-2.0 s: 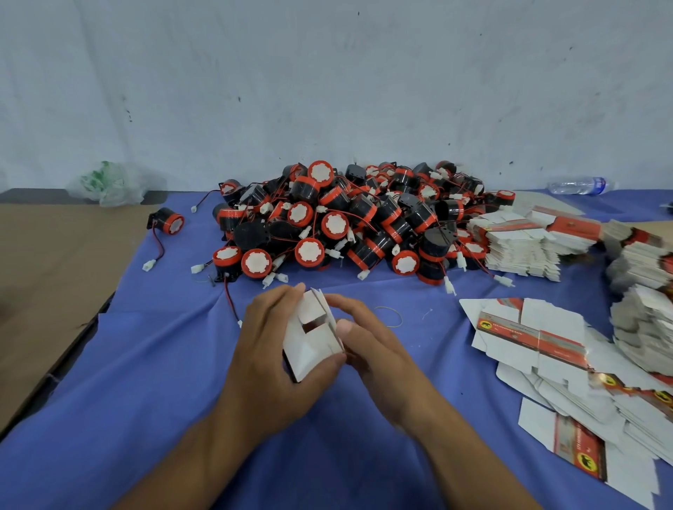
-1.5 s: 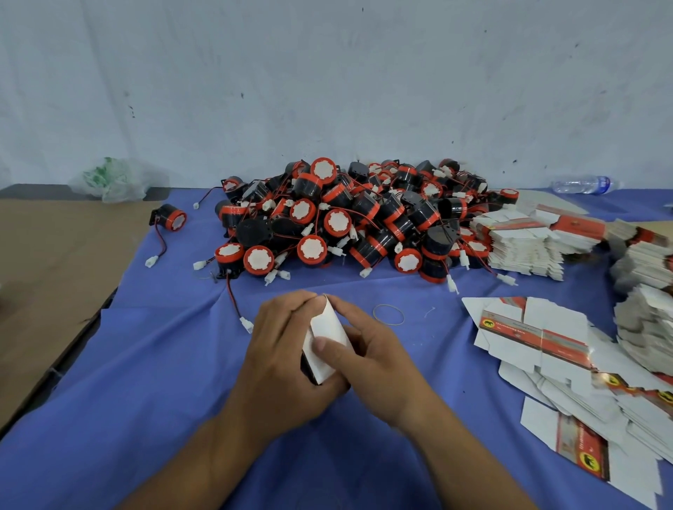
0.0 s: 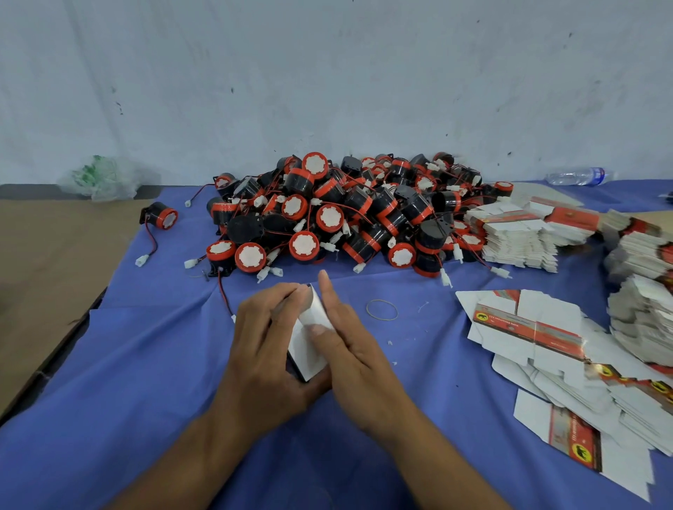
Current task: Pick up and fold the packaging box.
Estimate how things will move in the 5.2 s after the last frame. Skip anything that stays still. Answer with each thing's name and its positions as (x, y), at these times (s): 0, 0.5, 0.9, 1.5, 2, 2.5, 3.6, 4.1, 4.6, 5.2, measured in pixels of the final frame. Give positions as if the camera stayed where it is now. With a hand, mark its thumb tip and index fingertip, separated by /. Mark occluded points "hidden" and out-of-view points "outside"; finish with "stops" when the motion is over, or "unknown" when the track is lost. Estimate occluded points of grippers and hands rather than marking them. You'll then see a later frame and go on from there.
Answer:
small red and white cardboard box: (310, 336) (312, 337) (311, 336) (313, 334) (309, 337) (310, 343) (313, 335) (313, 345) (303, 338) (294, 357)
left hand: (334, 334)/(299, 286) (334, 335)/(300, 287) (336, 337)/(304, 289) (337, 333)/(299, 284) (339, 345)/(298, 289) (338, 356)/(312, 294) (308, 328)/(308, 299) (286, 322)/(307, 313) (269, 323)/(294, 303) (296, 334)/(306, 316)
right hand: (315, 322)/(318, 275) (327, 316)/(334, 276) (330, 314)/(333, 275) (314, 320)/(322, 276) (320, 315)/(325, 271) (321, 325)/(314, 291) (338, 312)/(335, 324) (342, 320)/(339, 330) (327, 311)/(325, 288) (319, 327)/(301, 299)

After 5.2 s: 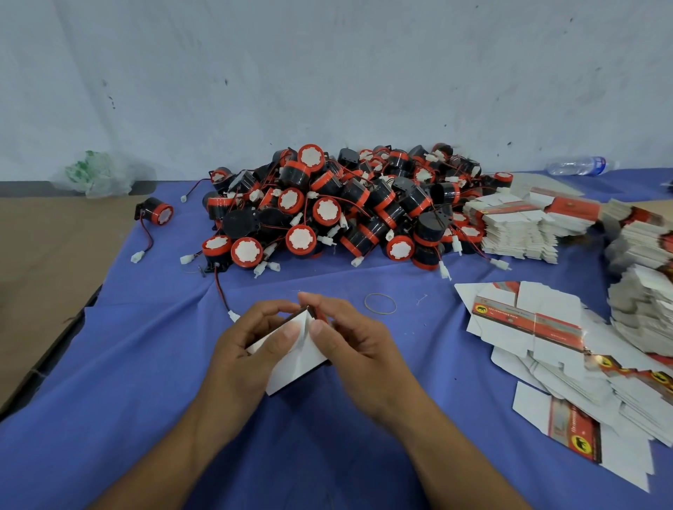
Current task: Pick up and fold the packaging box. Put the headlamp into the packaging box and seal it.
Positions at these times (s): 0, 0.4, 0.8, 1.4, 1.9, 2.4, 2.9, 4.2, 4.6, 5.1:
small red and white cardboard box: (289, 352) (296, 340) (318, 330) (307, 339) (315, 336) (322, 343) (314, 332) stops
black and red headlamp with wire: (400, 248) (400, 248) (400, 248) (400, 248) (400, 248) (400, 248) (400, 248) (386, 255) (411, 257) (490, 243)
black and red headlamp with wire: hidden hidden hidden hidden hidden hidden hidden (350, 270) (392, 295) (403, 321)
left hand: (291, 329)/(301, 311) (293, 313)/(301, 295) (298, 346)/(309, 292) (295, 346)/(305, 289) (314, 387)/(307, 297) (317, 355)/(313, 323) (309, 349)/(301, 318) (321, 362)/(304, 318) stops
right hand: (315, 322)/(296, 294) (315, 325)/(309, 287) (344, 303)/(334, 289) (321, 316)/(323, 304) (326, 335)/(324, 307) (328, 360)/(363, 326) (351, 287)/(374, 332) (402, 258)/(382, 234) (387, 241)/(391, 251) (492, 217)/(466, 243)

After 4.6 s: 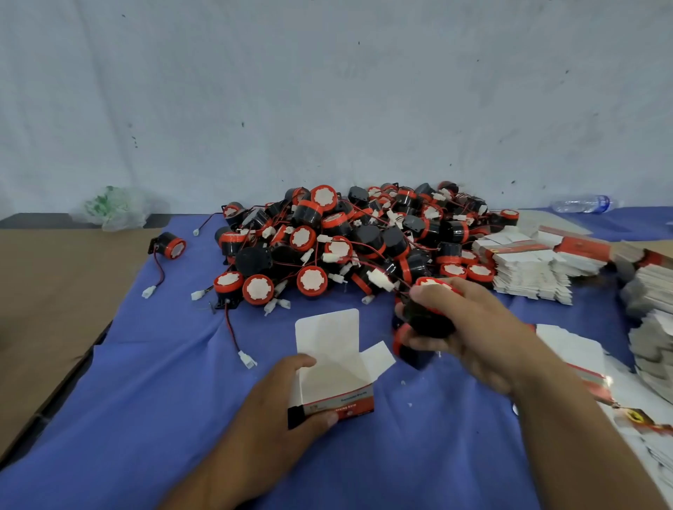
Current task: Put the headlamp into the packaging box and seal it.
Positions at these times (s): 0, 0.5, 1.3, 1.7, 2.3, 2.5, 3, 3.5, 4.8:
small red and white cardboard box: (334, 384) (332, 383) (353, 383) (353, 383) (353, 383) (353, 383) (353, 383) (353, 383) (341, 386)
black and red headlamp with wire: (228, 287) (228, 287) (228, 287) (228, 287) (228, 287) (228, 287) (228, 287) (355, 288) (324, 361)
black and red headlamp with wire: (431, 307) (511, 294) (522, 294) (448, 301) (403, 307) (459, 270) (515, 298) (507, 300) (507, 300)
black and red headlamp with wire: (412, 346) (422, 372) (421, 336) (383, 350) (363, 347) (401, 284) (488, 309) (474, 322) (474, 322)
left hand: (334, 412)/(318, 365) (334, 415)/(316, 364) (445, 326)/(448, 336) (406, 306)/(410, 303) (369, 273)/(367, 284) (316, 252)/(322, 258) (214, 339)/(220, 338) (356, 265)/(376, 251) (324, 382)/(318, 369)
right hand: (405, 288)/(406, 295) (510, 265)/(485, 291) (527, 252)/(482, 278) (452, 276)/(394, 289) (407, 269)/(369, 284) (476, 252)/(448, 253) (459, 311)/(496, 308) (339, 302)/(335, 269) (365, 338)/(359, 341)

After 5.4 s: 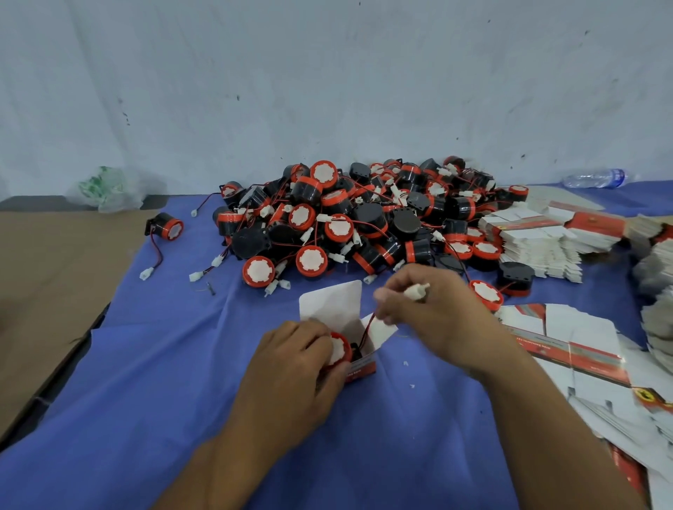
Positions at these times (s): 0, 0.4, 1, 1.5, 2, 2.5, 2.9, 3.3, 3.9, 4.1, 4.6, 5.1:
small red and white cardboard box: (345, 352) (345, 352) (344, 355) (338, 346) (339, 340) (329, 337) (325, 348) (327, 352) (323, 356) (321, 355) (321, 363) (323, 365)
left hand: (344, 363)/(329, 366) (342, 360)/(333, 364) (345, 359)/(333, 366) (332, 353)/(322, 361) (319, 345)/(294, 326) (321, 334)/(303, 322) (319, 338)/(329, 320) (316, 340)/(325, 319) (311, 364)/(324, 332) (325, 368)/(322, 325) (311, 363)/(317, 326) (313, 384)/(331, 346)
right hand: (379, 291)/(381, 301) (353, 319)/(353, 321) (372, 326)/(369, 339) (362, 337)/(357, 343) (368, 328)/(377, 318) (352, 339)/(355, 334) (325, 327)/(340, 333) (331, 331)/(317, 334) (334, 351)/(327, 342) (322, 364)/(319, 333) (327, 352)/(311, 327) (330, 357)/(309, 332)

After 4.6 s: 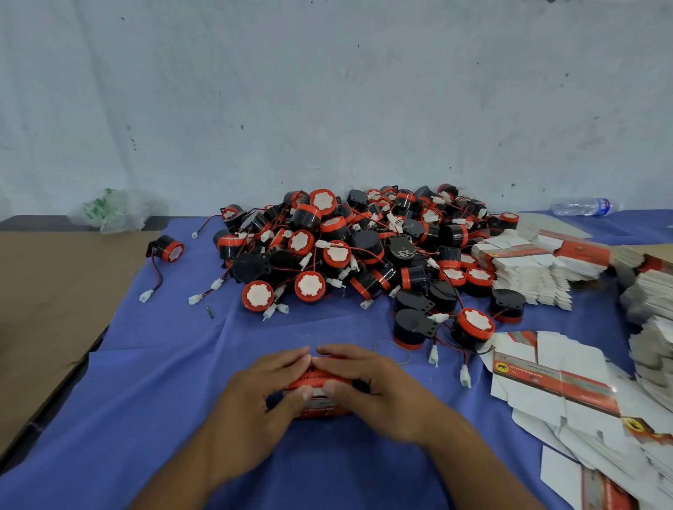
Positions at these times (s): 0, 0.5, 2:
left hand: (309, 390)/(315, 353) (310, 411)/(329, 373) unknown

